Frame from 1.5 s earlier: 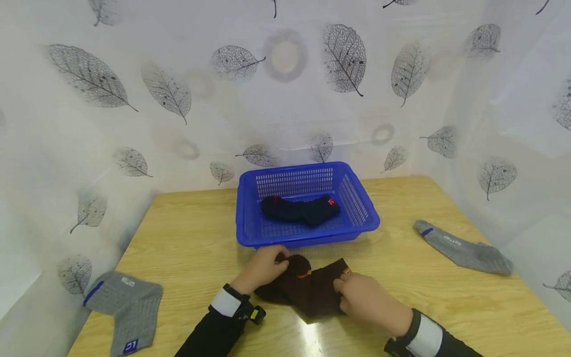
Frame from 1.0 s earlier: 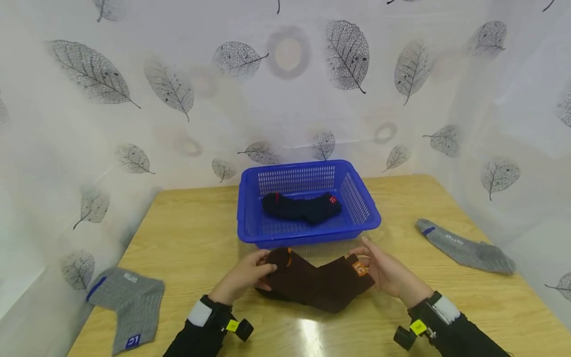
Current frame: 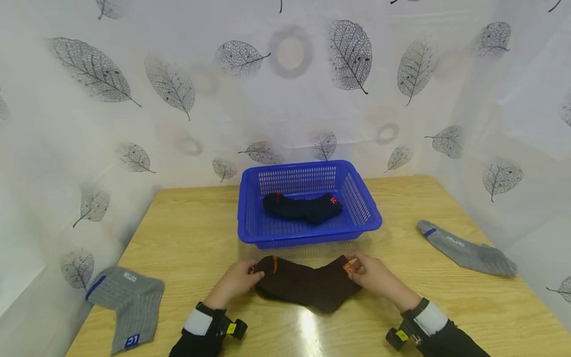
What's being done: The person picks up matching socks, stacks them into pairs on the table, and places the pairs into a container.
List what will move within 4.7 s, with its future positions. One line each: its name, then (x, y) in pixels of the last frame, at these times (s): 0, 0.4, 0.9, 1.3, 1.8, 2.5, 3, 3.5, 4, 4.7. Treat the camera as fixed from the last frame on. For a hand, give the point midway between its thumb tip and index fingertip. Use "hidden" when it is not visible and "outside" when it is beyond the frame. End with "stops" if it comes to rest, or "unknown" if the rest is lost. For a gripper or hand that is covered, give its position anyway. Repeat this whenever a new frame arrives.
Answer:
brown sock with orange marks: (308, 283) (307, 284) (307, 284) (306, 286) (309, 291) (310, 233) (303, 171) (301, 176) (304, 192) (306, 202)
left hand: (260, 277) (262, 277) (257, 275) (260, 281) (264, 283) (254, 226) (252, 163) (256, 170) (265, 186) (266, 192)
right hand: (346, 269) (347, 271) (349, 269) (348, 277) (350, 281) (360, 224) (350, 167) (337, 173) (338, 185) (338, 190)

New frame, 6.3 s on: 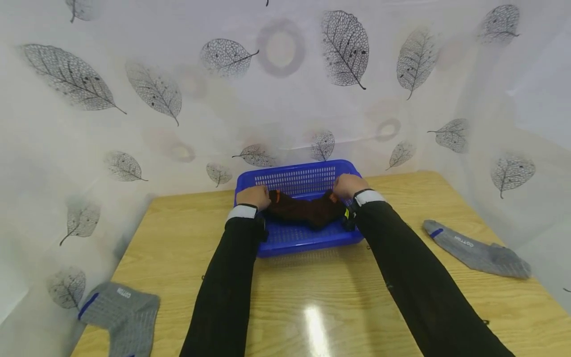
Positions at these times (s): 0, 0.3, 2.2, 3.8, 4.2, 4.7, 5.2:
gray sock with blue logo: (127, 314) (127, 314) (129, 317) (325, 297) (324, 309) (328, 300) (322, 300)
left hand: (265, 201) (265, 206) (130, 315) (327, 301) (328, 286) (314, 280) (300, 286)
right hand: (337, 195) (339, 198) (363, 260) (335, 290) (338, 308) (309, 343) (308, 346)

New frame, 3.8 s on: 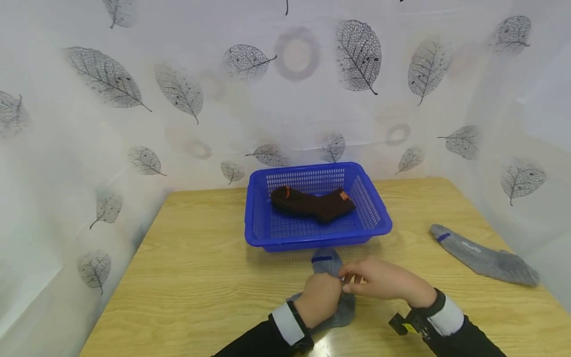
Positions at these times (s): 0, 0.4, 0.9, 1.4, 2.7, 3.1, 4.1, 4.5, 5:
gray sock with blue logo: (331, 292) (332, 303) (337, 299) (330, 300) (318, 308) (320, 309) (319, 313) (316, 309) (318, 301)
left hand: (333, 296) (334, 282) (321, 275) (308, 281) (280, 284) (284, 287) (292, 299) (292, 293) (300, 297)
right hand: (341, 285) (343, 301) (314, 333) (313, 337) (364, 303) (368, 304) (339, 312) (340, 303) (417, 243)

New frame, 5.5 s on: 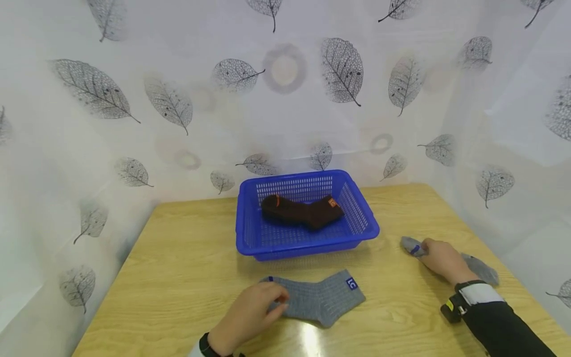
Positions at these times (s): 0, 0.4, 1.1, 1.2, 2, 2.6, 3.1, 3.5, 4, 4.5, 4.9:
gray sock with blue logo: (435, 272) (408, 283) (333, 307) (333, 307) (338, 303) (322, 287) (313, 293) (312, 292) (308, 292) stops
left hand: (287, 305) (289, 305) (287, 301) (285, 299) (293, 297) (259, 283) (257, 286) (259, 287) (255, 284) (261, 290) (263, 296)

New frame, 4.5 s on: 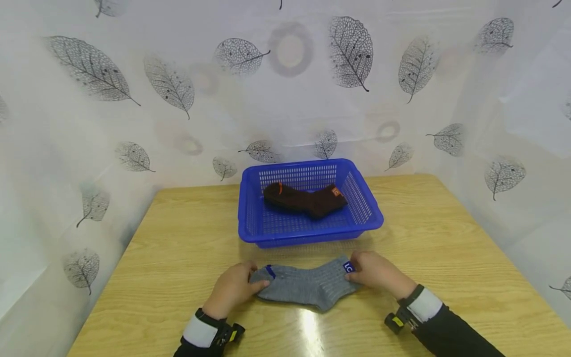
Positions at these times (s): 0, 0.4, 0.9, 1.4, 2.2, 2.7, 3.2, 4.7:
gray sock with blue logo: (309, 285) (309, 285) (309, 285) (306, 271) (298, 188) (293, 162) (302, 182) (309, 200)
left hand: (263, 277) (265, 284) (263, 286) (256, 261) (242, 176) (250, 150) (263, 170) (272, 186)
right hand: (349, 275) (350, 278) (350, 278) (353, 264) (349, 181) (335, 162) (338, 176) (343, 187)

